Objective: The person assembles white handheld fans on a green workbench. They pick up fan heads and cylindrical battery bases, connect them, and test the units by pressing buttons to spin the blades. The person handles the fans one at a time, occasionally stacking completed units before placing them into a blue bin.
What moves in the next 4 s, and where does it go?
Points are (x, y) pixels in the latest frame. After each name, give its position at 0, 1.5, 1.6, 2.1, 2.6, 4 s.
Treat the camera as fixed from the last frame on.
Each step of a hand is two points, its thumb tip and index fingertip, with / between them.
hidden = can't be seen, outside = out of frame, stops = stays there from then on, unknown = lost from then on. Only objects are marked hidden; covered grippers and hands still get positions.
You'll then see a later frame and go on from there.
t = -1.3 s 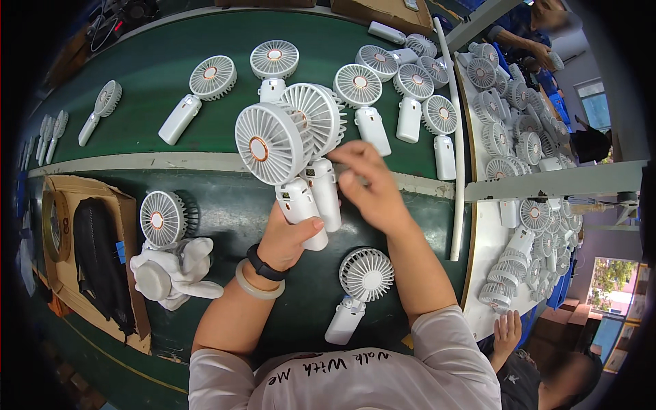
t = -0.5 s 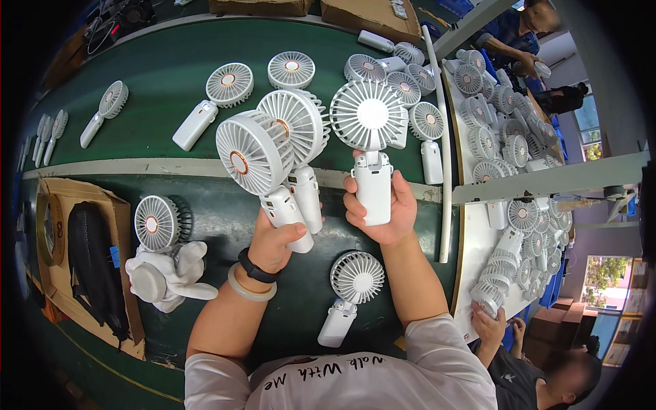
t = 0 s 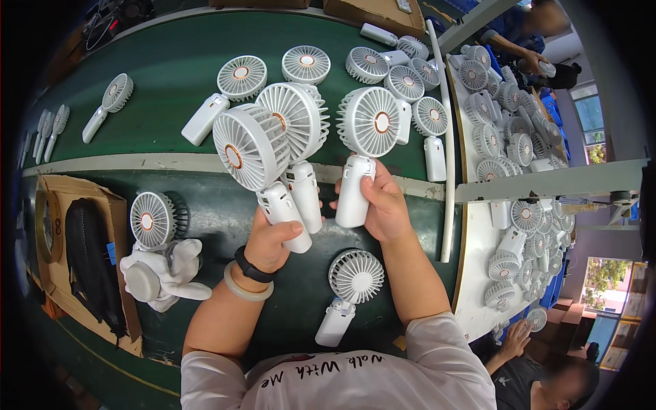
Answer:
pair of white handheld fans: (275, 160) (326, 178) (345, 176) (400, 156) (406, 159) (516, 214)
white handheld fan: (364, 147) (316, 103) (328, 101) (353, 141) (359, 138) (487, 220)
white handheld fan: (228, 94) (228, 94) (228, 94) (289, 102) (280, 121) (337, 178)
left hand: (302, 226)/(300, 179) (338, 248)/(327, 186) (347, 245)/(331, 182) (278, 155)/(267, 121) (267, 163)/(257, 143) (321, 224)/(332, 191)
right hand: (365, 177)/(352, 160) (328, 229)/(327, 167) (327, 237)/(324, 176) (433, 191)/(367, 160) (435, 193)/(372, 160) (481, 238)/(508, 224)

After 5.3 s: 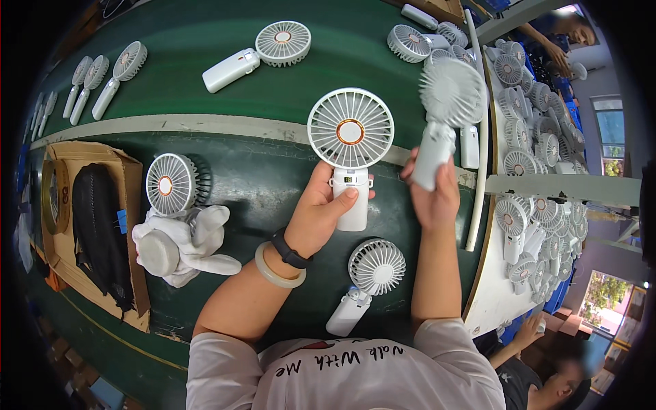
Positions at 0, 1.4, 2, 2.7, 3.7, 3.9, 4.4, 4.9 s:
white handheld fan: (444, 118) (411, 144) (401, 146) (402, 137) (340, 122) (345, 131) (348, 143) (349, 147)
white handheld fan: (351, 154) (331, 147) (326, 159) (359, 168) (310, 150) (307, 151) (307, 157) (308, 160)
white handheld fan: (264, 53) (264, 53) (264, 53) (264, 53) (422, 104) (444, 144) (439, 146) (417, 152)
left hand: (355, 188)/(352, 158) (362, 215)/(346, 167) (367, 218)/(363, 186) (380, 236)/(381, 184) (359, 205)/(346, 160) (360, 217)/(354, 166) (353, 228)/(352, 162) (354, 234)/(354, 166)
right hand: (449, 168)/(430, 138) (411, 174)/(403, 153) (404, 175)/(399, 154) (409, 181)/(384, 159) (422, 134)/(422, 120) (453, 173)/(420, 152) (440, 175)/(407, 158) (399, 182)/(396, 161)

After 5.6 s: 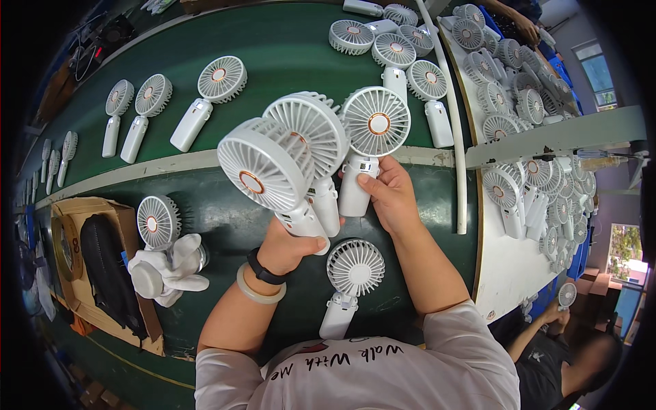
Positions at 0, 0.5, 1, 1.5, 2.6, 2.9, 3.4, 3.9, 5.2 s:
white handheld fan: (314, 152) (335, 150) (404, 133) (433, 142) (502, 260) (501, 266) stops
white handheld fan: (275, 184) (359, 202) (432, 156) (462, 171) (500, 284) stops
white handheld fan: (369, 143) (332, 100) (373, 131) (411, 139) (512, 240) (512, 246) stops
white handheld fan: (351, 284) (351, 284) (351, 284) (350, 274) (354, 190) (344, 183) (306, 177) (299, 176) (286, 174)
white handheld fan: (211, 95) (211, 95) (211, 95) (211, 95) (211, 95) (211, 95) (211, 95) (305, 76) (307, 138)
left hand: (326, 242)/(320, 184) (353, 248)/(345, 193) (341, 248)/(337, 221) (324, 311)/(317, 269) (344, 255)/(365, 223) (311, 221)/(353, 218) (339, 239)/(320, 185) (308, 210)/(304, 180) (298, 204)/(297, 180)
right hand: (360, 175)/(358, 151) (333, 247)/(327, 177) (454, 180)/(392, 147) (463, 213)/(418, 159) (520, 279)/(531, 259) (540, 298)/(555, 277) (365, 175)/(357, 158) (338, 117)/(353, 90) (378, 168)/(339, 156)

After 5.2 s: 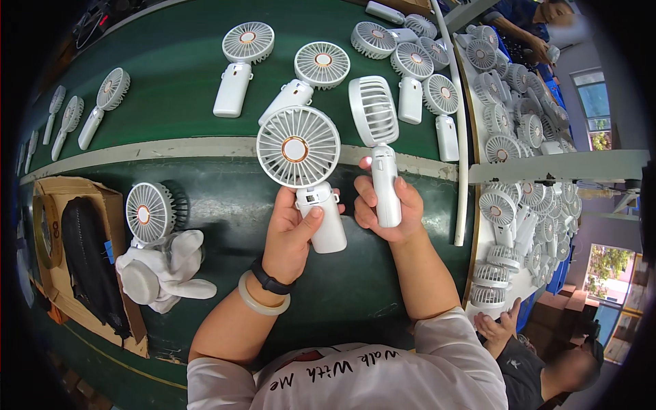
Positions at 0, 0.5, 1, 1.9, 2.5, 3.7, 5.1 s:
white handheld fan: (305, 172) (307, 174) (304, 170) (277, 170) (283, 174) (272, 173) (265, 176)
white handheld fan: (379, 140) (356, 152) (389, 141) (430, 155) (384, 43) (318, 8) (318, 8)
white handheld fan: (242, 61) (242, 61) (242, 61) (242, 61) (242, 61) (386, 130) (367, 144)
left hand: (319, 205)/(317, 180) (320, 208)/(316, 180) (321, 206)/(311, 176) (325, 233)/(311, 185) (333, 231)/(317, 195) (324, 230)/(307, 195) (320, 232)/(301, 190)
right hand: (403, 177)/(364, 160) (405, 184)/(362, 165) (408, 169)/(383, 148) (362, 179)/(358, 152) (345, 86)/(356, 58) (404, 155)/(350, 140) (341, 183)/(343, 147)

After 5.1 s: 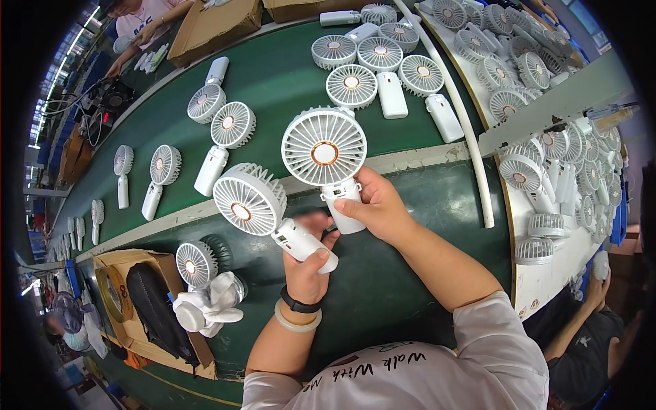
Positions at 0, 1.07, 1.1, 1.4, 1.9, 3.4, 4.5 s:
white handheld fan: (269, 216) (267, 223) (267, 223) (271, 220) (269, 222) (329, 236) (582, 249)
white handheld fan: (351, 91) (352, 97) (352, 97) (344, 112) (356, 152) (332, 145) hidden
white handheld fan: (330, 167) (299, 200) (298, 200) (299, 198) (297, 195) (343, 189) hidden
white handheld fan: (226, 141) (226, 141) (226, 141) (226, 141) (226, 141) (226, 141) (371, 188)
left hand: (327, 252)/(305, 219) (317, 277)/(314, 212) (319, 278)/(315, 211) (323, 273)/(311, 207) (323, 269)/(311, 207) (380, 288)/(363, 231) (347, 243)/(382, 219)
right hand: (337, 203)/(332, 169) (321, 157)/(329, 135) (322, 157)/(329, 136) (373, 157)/(365, 123) (400, 177)/(357, 183) (362, 286)/(359, 200) (592, 237)/(588, 234)

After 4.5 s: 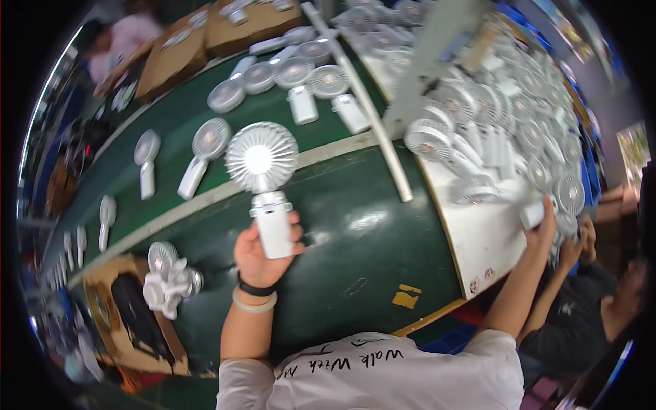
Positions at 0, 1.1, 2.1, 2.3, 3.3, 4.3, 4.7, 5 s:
white handheld fan: (264, 179) (217, 212) (205, 213) (205, 211) (200, 216) (203, 216) (208, 217) (215, 213)
white handheld fan: (205, 152) (205, 152) (213, 160) (227, 165) (252, 166) (254, 166) (256, 165) (237, 113)
left hand: (254, 225)/(283, 205) (253, 230)/(250, 209) (243, 229)/(241, 209) (239, 228)/(239, 210) (252, 243)/(247, 224) (255, 247)/(245, 223) (261, 244)/(248, 222) (268, 241)/(255, 219)
right hand: (545, 197)/(541, 195) (396, 173)/(395, 150) (272, 162)/(248, 172) (285, 168)/(257, 181) (269, 194)/(267, 173) (269, 194)/(265, 173) (268, 195)/(266, 173) (250, 137)/(247, 122)

